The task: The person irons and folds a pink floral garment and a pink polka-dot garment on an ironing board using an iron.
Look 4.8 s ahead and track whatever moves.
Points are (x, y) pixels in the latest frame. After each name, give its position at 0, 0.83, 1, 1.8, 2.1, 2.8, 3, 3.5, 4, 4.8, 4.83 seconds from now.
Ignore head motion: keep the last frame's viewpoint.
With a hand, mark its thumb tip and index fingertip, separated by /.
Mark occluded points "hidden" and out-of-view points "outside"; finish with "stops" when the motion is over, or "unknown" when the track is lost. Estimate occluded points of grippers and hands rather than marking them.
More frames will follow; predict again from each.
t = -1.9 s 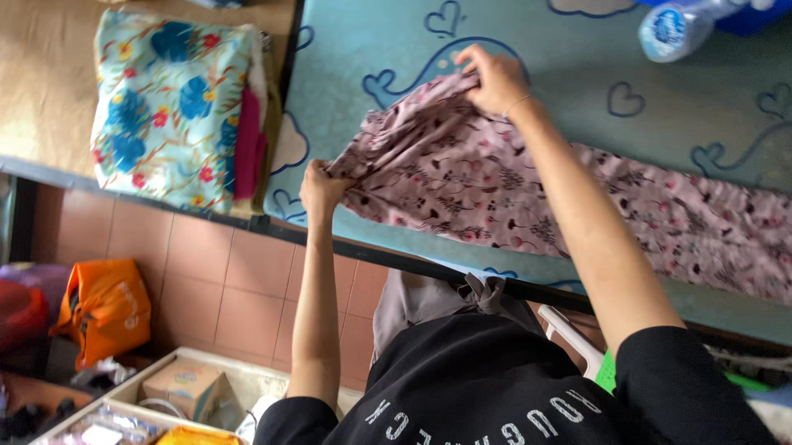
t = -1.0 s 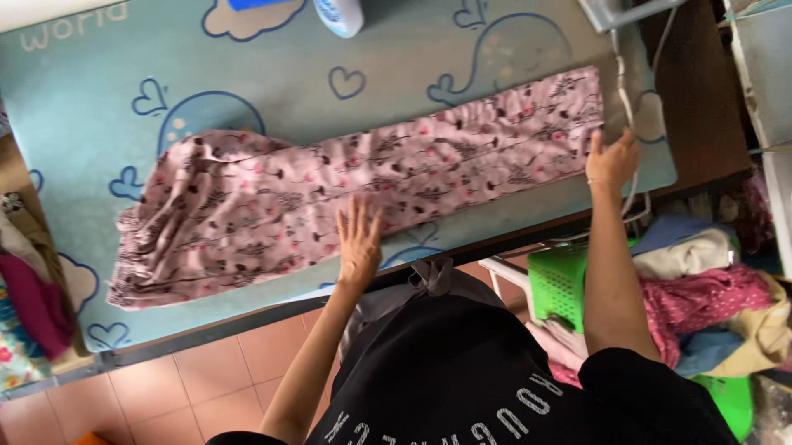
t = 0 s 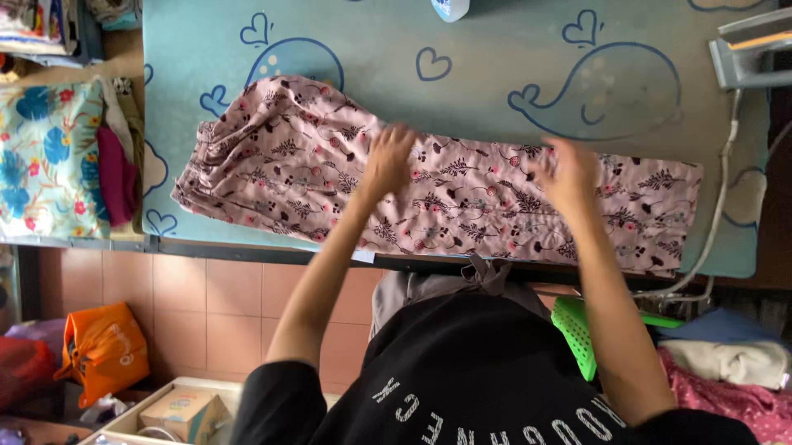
pink floral pants: (427, 192) (424, 199) (419, 196) (433, 186) (439, 177) (438, 171) (434, 173) (432, 166) (437, 168) (424, 164) (423, 165)
left hand: (404, 164)/(416, 137) (397, 150)/(397, 129) (391, 142)/(389, 118) (417, 105)/(399, 108) (424, 103)/(417, 80) (523, 253)/(541, 214) (541, 262)/(560, 226) (459, 191)/(443, 158) (266, 190)/(233, 191) (232, 107)/(228, 103) (234, 109)/(228, 103)
right hand: (531, 169)/(547, 143) (528, 173)/(534, 153) (581, 185)/(593, 166) (690, 146)/(705, 142) (647, 108)/(655, 108) (569, 153)/(571, 150) (592, 188)/(603, 172) (652, 191)/(682, 165) (573, 178)/(602, 151) (360, 123)/(355, 66) (355, 121)/(360, 73)

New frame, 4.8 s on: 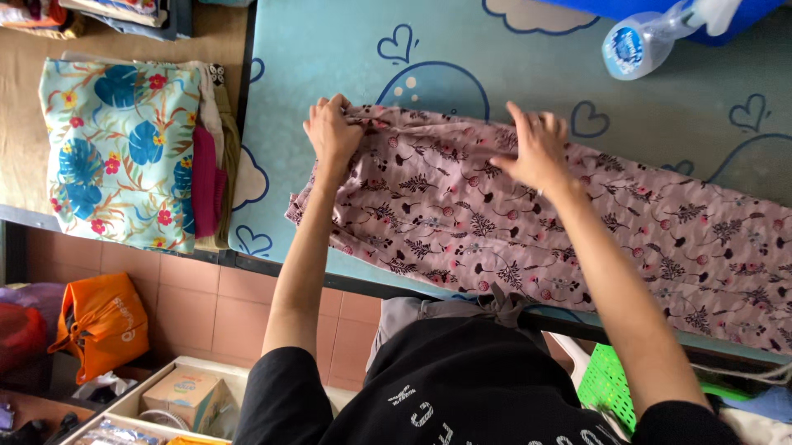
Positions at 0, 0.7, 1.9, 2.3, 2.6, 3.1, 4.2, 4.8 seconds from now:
pink floral pants: (557, 222) (561, 219) (561, 230) (561, 230) (561, 230) (579, 236) (565, 218) (569, 227)
grey-blue clothes iron: outside outside outside outside outside outside (690, 256) outside
left hand: (352, 123)/(348, 116) (472, 214)/(470, 181) (704, 335)/(757, 321) (770, 346)/(775, 340) (787, 346)/(783, 338) outside (587, 250)/(607, 231) (624, 274)/(614, 272)
right hand: (488, 161)/(508, 111) (489, 197)/(488, 170) outside outside outside outside (686, 236)/(707, 242) outside

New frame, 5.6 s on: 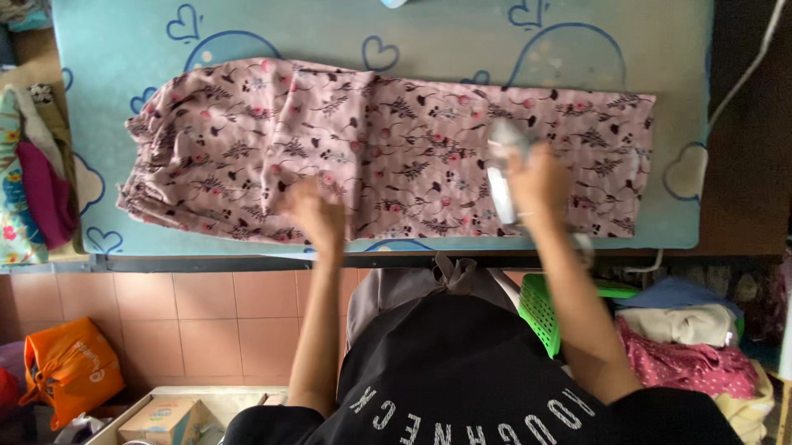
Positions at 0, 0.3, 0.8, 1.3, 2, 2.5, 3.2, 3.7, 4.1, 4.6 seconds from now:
pink floral pants: (386, 155) (377, 156) (377, 156) (377, 156) (378, 154) (371, 140) (356, 136) (284, 159) (306, 154) (347, 150)
grey-blue clothes iron: (514, 171) (415, 140) (574, 141) (414, 115) (460, 154) (388, 168) (329, 174) (257, 215) (256, 213) (388, 151)
left hand: (330, 193)/(311, 192) (402, 210)/(405, 195) (418, 242)/(422, 205) (415, 248)/(422, 210) (376, 212)/(346, 193) (241, 156)/(230, 156) (239, 185)/(189, 177) (155, 152)/(141, 145) (171, 160)/(163, 152) (261, 217)/(229, 195)
right hand: (506, 157)/(527, 164) (397, 127)/(416, 119) (583, 100)/(596, 122) (367, 107)/(384, 102) (427, 155)/(462, 143) (352, 171)/(380, 160) (298, 176)/(328, 166) (203, 232)/(227, 216) (211, 226)/(237, 209) (365, 133)/(394, 141)

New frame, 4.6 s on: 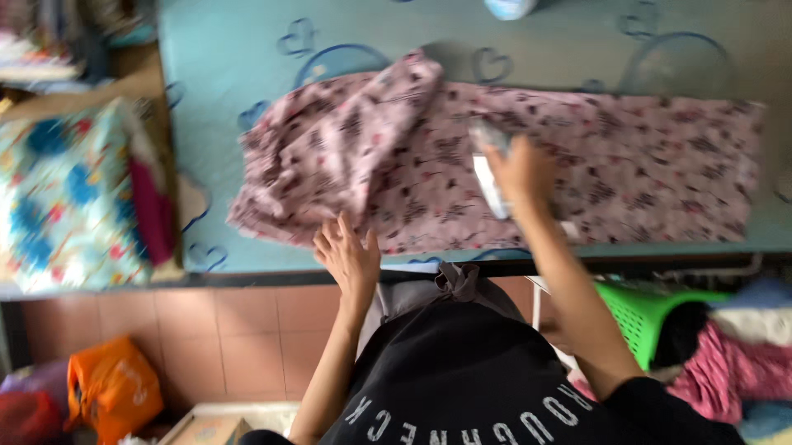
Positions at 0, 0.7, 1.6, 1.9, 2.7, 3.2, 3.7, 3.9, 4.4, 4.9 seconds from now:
pink floral pants: (464, 167) (496, 154) (501, 167) (488, 173) (500, 171) stops
grey-blue clothes iron: (501, 167) (690, 159) (537, 124) (481, 129) (445, 124) (653, 153) (720, 144) (720, 121) outside (763, 33)
left hand: (371, 235)/(344, 214) (500, 217)/(507, 197) (381, 116)/(363, 102) (374, 189)/(359, 196) (397, 189)/(387, 165) (510, 215)/(512, 178) (633, 236)/(639, 196) (658, 244)/(680, 212) (655, 237)/(670, 207) (537, 189)/(531, 158)
right hand: (482, 150)/(509, 157) (717, 123)/(747, 147) (537, 109)/(562, 105) (472, 123)/(492, 114) (417, 101)/(444, 102) (671, 113)/(698, 138) (768, 104)/outside (777, 76)/outside outside outside

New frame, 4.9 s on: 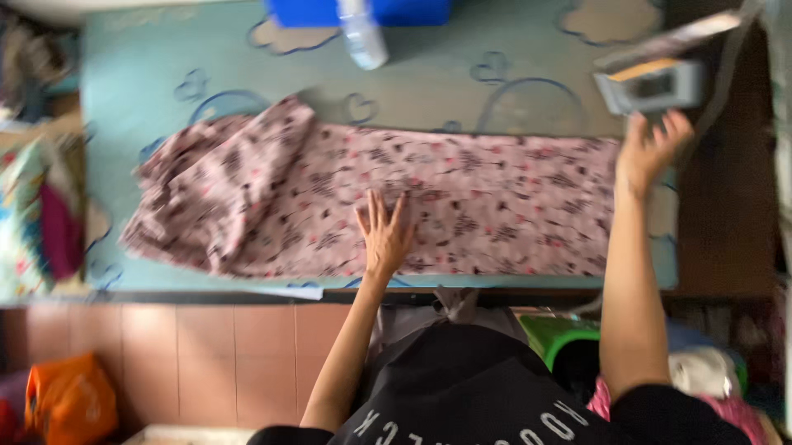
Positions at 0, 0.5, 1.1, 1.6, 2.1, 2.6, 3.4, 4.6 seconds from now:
pink floral pants: (377, 198) (387, 202) (352, 206) (365, 201) (368, 205) (376, 202) (382, 206) (383, 204)
left hand: (414, 223)/(403, 193) (218, 180)/(202, 162) (220, 206)/(211, 195) (335, 265)/(320, 255) (310, 243)/(300, 243) (412, 271)/(417, 259) (330, 244)/(313, 250) (425, 147)/(422, 135)
right hand: (641, 116)/(667, 112) (325, 155)/(320, 144) (279, 132)/(276, 134) (370, 192)/(366, 189) (253, 192)/(265, 192) (438, 197)/(440, 189) (364, 156)/(367, 151) (603, 152)/(619, 143)

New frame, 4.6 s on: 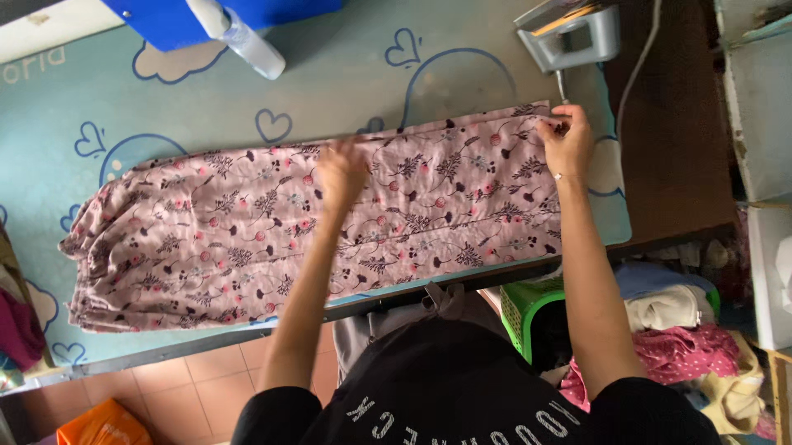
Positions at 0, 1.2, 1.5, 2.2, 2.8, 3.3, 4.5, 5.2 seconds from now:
grey-blue clothes iron: (569, 33) (569, 33) (569, 33) (422, 177) (531, 168) (539, 194) (373, 161) (531, 165)
left hand: (356, 156)/(348, 145) (439, 277)/(443, 239) (439, 283)/(446, 247) (397, 299)/(394, 269) (398, 306)/(398, 277) (350, 298)/(352, 290) (302, 311)/(313, 301) (387, 275)/(379, 242)
right hand: (540, 123)/(553, 112) (497, 197)/(508, 169) (557, 111)/(607, 91) (401, 169)/(424, 168) (517, 158)/(536, 168) (524, 188)/(550, 198) (325, 181)/(343, 166) (498, 162)/(525, 169)

